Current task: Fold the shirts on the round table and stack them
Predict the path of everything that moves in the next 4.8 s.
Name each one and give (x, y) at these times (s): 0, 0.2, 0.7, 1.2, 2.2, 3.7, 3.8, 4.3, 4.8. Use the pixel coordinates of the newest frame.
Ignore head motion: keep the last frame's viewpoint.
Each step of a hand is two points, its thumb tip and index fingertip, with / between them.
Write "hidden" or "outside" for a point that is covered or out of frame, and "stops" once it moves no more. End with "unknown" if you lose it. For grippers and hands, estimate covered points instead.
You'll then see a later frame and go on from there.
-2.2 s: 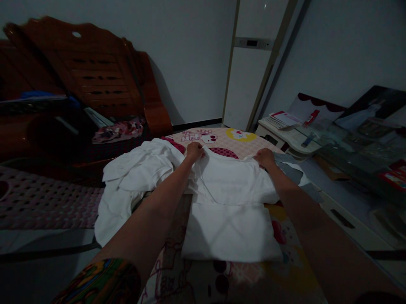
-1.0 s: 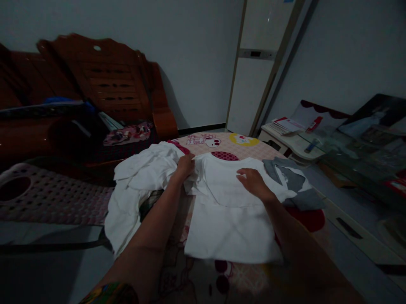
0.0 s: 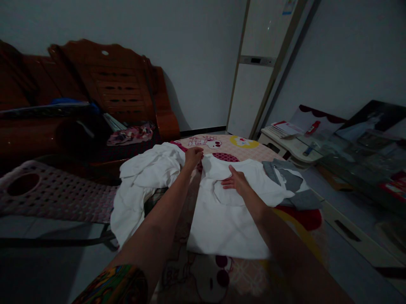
left hand: (202, 154)/(205, 151) (200, 156)/(204, 154) (205, 155)/(208, 152) (205, 155)/(207, 154) (216, 171)/(220, 166) (220, 173)/(221, 165) stops
right hand: (227, 167)/(226, 174) (227, 169)/(227, 169) (238, 172)/(237, 170) (238, 175)/(238, 174) (224, 189)/(220, 188) (246, 178)/(245, 178) (248, 177)/(247, 176) (228, 200)/(227, 201) (255, 186)/(253, 185)

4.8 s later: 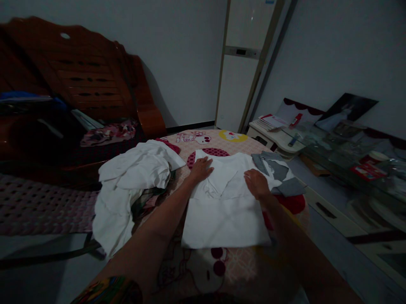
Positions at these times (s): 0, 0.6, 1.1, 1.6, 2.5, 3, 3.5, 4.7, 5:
left hand: (211, 168)/(212, 161) (217, 164)/(216, 158) (220, 165)/(218, 163) (215, 169)/(215, 169) (213, 170)/(215, 164) (209, 165)/(210, 165) (209, 167)/(210, 164) (208, 167)/(209, 169) (206, 164)/(208, 167)
right hand: (245, 178)/(244, 178) (268, 169)/(270, 172) (243, 150)/(243, 151) (249, 157)/(245, 153) (244, 150)/(240, 150) (241, 151)/(237, 150) (241, 152)/(235, 148) (218, 182)/(218, 182) (219, 186)/(218, 188)

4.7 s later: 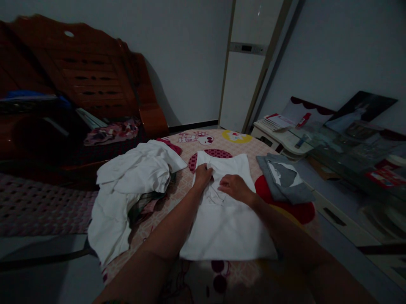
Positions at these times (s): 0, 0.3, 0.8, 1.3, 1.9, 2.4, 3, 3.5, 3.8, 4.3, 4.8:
white T-shirt: (225, 201) (225, 201) (226, 200) (226, 201) (225, 200) (225, 201) (226, 203) (227, 192) (225, 187) stops
left hand: (210, 169)/(211, 171) (209, 166)/(210, 169) (211, 172)/(215, 167) (214, 189)/(215, 190) (204, 212)/(207, 201) (205, 213)/(208, 205) (209, 211)/(210, 209) (210, 167)/(212, 164) (208, 168)/(211, 166) (208, 165)/(210, 163) (208, 164)/(210, 162)
right hand: (220, 185)/(220, 185) (221, 190)/(220, 192) (224, 198)/(222, 199) (243, 203)/(239, 199) (243, 212)/(241, 206) (243, 213)/(243, 208) (249, 214)/(248, 213) (245, 173)/(242, 171) (239, 170)/(235, 167) (239, 167)/(236, 163) (237, 166)/(235, 166)

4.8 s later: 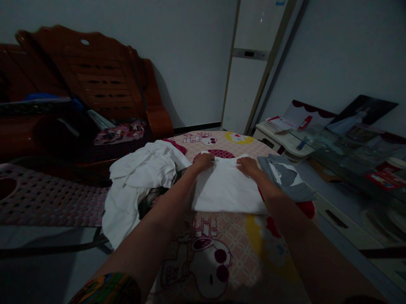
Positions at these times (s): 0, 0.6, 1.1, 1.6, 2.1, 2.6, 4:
left hand: (211, 163)/(213, 161) (211, 165)/(213, 159) (213, 175)/(215, 167) (196, 185)/(197, 178) (199, 195)/(199, 184) (203, 205)/(204, 190) (212, 212)/(223, 203)
right hand: (239, 166)/(237, 166) (240, 165)/(238, 163) (241, 177)/(238, 170) (260, 195)/(258, 191) (262, 203)/(261, 198) (261, 208)/(256, 198) (249, 213)/(241, 210)

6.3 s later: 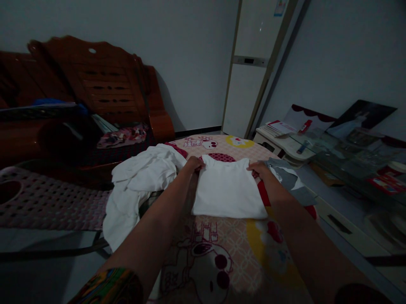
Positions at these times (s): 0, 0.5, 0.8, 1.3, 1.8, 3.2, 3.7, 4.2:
white T-shirt: (228, 187) (228, 188) (228, 188) (228, 184) (228, 196) stops
right hand: (244, 168)/(247, 168) (245, 165)/(248, 164) (243, 163)/(246, 164) (252, 165)/(254, 163) (257, 186)/(256, 186) (262, 186)/(262, 188) (254, 180)/(255, 185) (257, 181)/(258, 184)

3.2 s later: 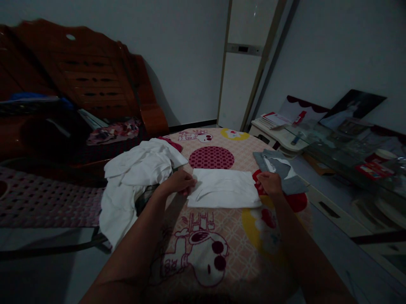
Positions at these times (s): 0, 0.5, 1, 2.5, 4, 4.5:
left hand: (200, 184)/(195, 189) (217, 181)/(220, 171) (217, 182)/(220, 173) (216, 182)/(217, 169) (203, 172)/(207, 171) (201, 175)/(201, 173)
right hand: (257, 176)/(256, 179) (249, 172)/(250, 176) (252, 172)/(253, 175) (233, 180)/(232, 171) (245, 175)/(238, 171) (245, 175)/(244, 172)

